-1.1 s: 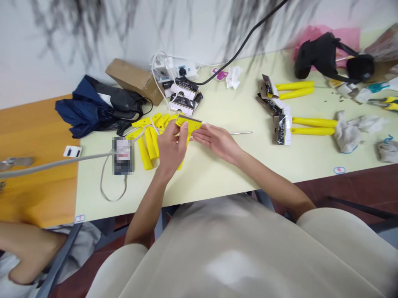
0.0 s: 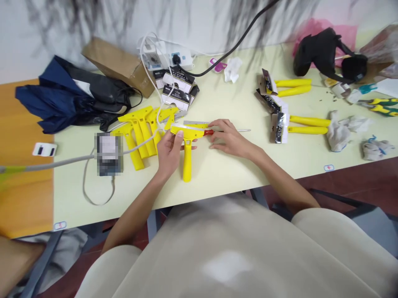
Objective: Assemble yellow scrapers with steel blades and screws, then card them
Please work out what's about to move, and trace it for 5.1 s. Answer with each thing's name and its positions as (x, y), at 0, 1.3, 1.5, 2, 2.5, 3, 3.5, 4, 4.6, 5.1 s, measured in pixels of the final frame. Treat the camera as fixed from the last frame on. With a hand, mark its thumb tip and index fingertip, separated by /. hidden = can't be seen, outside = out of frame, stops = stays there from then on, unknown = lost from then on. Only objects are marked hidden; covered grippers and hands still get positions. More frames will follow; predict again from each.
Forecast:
left hand: (182, 132)/(186, 129) (187, 137)/(191, 136) (184, 134)/(190, 133) (184, 135)/(190, 133) (186, 136)/(192, 136) (192, 141)/(193, 130) (192, 140)/(193, 132) (191, 138)/(192, 132) (187, 135)/(191, 128) (190, 143)/(177, 125)
right hand: (210, 147)/(212, 143) (196, 141)/(202, 135) (200, 130)/(199, 133) (202, 132)/(194, 133) (206, 135)/(192, 134) (209, 133)/(195, 133) (205, 131)/(196, 131) (197, 137)/(192, 132) (198, 141)/(194, 136) (200, 145)/(197, 138)

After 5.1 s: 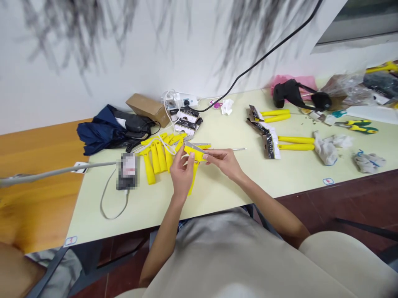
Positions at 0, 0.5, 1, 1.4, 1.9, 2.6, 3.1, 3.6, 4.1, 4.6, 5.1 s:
yellow scraper with steel blade: (195, 162) (195, 145) (191, 147) (187, 152) (188, 154) (188, 153) (152, 140) (161, 143) (182, 152) stops
left hand: (195, 156)/(185, 144) (200, 156)/(202, 143) (193, 143)/(183, 138) (188, 144)/(183, 143) (188, 144)/(186, 144) (188, 145)/(185, 145) (145, 132)/(143, 136) (155, 134)/(153, 137) (183, 142)/(179, 142) (186, 145)/(182, 146) (185, 145)/(180, 148)
right hand: (202, 157)/(200, 153) (203, 143)/(200, 137) (191, 121)/(190, 120) (192, 132)/(189, 136) (191, 136)/(190, 139) (190, 137)/(189, 139) (185, 150)/(183, 151) (180, 149)/(179, 152) (181, 133)/(179, 138) (182, 143)/(183, 143) (182, 145)/(185, 138)

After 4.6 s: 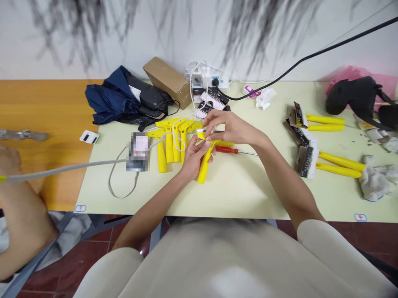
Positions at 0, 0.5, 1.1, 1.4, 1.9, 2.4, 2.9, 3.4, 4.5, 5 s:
yellow scraper with steel blade: (206, 152) (205, 151) (186, 137) (178, 132) (183, 135) (198, 144) (197, 144) (197, 144) (202, 148) (206, 150)
red-handled screwdriver: (238, 151) (238, 151) (238, 151) (238, 151) (238, 151) (238, 151) (238, 151) (238, 151) (289, 96) (228, 98)
left hand: (211, 143)/(203, 140) (210, 143)/(200, 142) (184, 126)/(178, 128) (171, 122)/(167, 124) (180, 123)/(176, 127) (199, 133)/(191, 132) (198, 133)/(191, 132) (199, 134)/(191, 133) (205, 139)/(195, 139) (212, 142)/(201, 142)
right hand: (207, 139)/(206, 138) (205, 140)/(210, 133) (207, 136)/(204, 135) (194, 146)/(194, 143) (203, 130)/(201, 133) (209, 124)/(206, 129) (205, 129)/(205, 130) (207, 127)/(207, 126) (282, 110)/(277, 75) (224, 97)/(216, 49)

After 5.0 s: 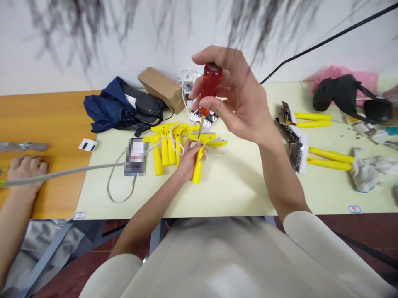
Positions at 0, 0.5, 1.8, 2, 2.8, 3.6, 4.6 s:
red-handled screwdriver: (206, 101) (204, 102) (199, 116) (202, 115) (206, 112) (204, 114) (201, 115)
right hand: (201, 100)/(192, 61) (199, 98)/(190, 65) (192, 122)/(173, 101) (197, 119)/(175, 89) (196, 122)/(186, 102) (191, 122)/(180, 94) (194, 124)/(176, 91)

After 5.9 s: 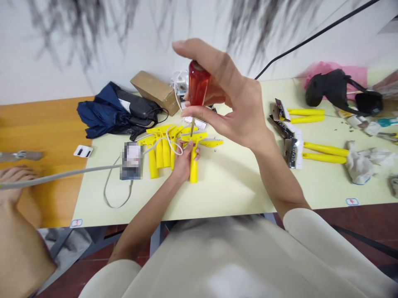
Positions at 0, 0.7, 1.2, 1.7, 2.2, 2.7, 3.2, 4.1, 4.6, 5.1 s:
red-handled screwdriver: (196, 98) (201, 96) (195, 96) (192, 115) (199, 110) (205, 105) (204, 111) (200, 113) (202, 111) (198, 110)
right hand: (186, 110)/(170, 56) (193, 104)/(186, 61) (197, 111)/(177, 69) (198, 120)/(174, 99) (195, 110)/(187, 97) (195, 111)/(188, 91) (200, 111)/(183, 98) (196, 116)/(172, 91) (188, 116)/(178, 94) (195, 113)/(170, 80)

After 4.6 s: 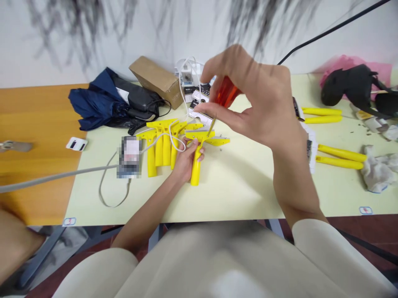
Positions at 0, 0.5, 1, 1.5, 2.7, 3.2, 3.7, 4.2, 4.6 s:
yellow scraper with steel blade: (198, 151) (195, 150) (197, 150) (195, 150) (197, 153) (188, 147) (176, 139) (180, 145) (187, 150)
red-handled screwdriver: (220, 103) (216, 102) (220, 101) (215, 102) hidden (363, 167) (263, 156) (246, 142) hidden
left hand: (201, 141)/(190, 143) (197, 139)/(187, 142) (198, 140)/(188, 142) (198, 140)/(188, 141) (201, 143)/(190, 143) (189, 137)/(179, 134) (171, 128)/(167, 126) (171, 127)/(176, 132) (184, 132)/(187, 140)
right hand: (201, 110)/(191, 80) (211, 105)/(182, 58) (202, 110)/(194, 75) (206, 110)/(184, 67) unknown

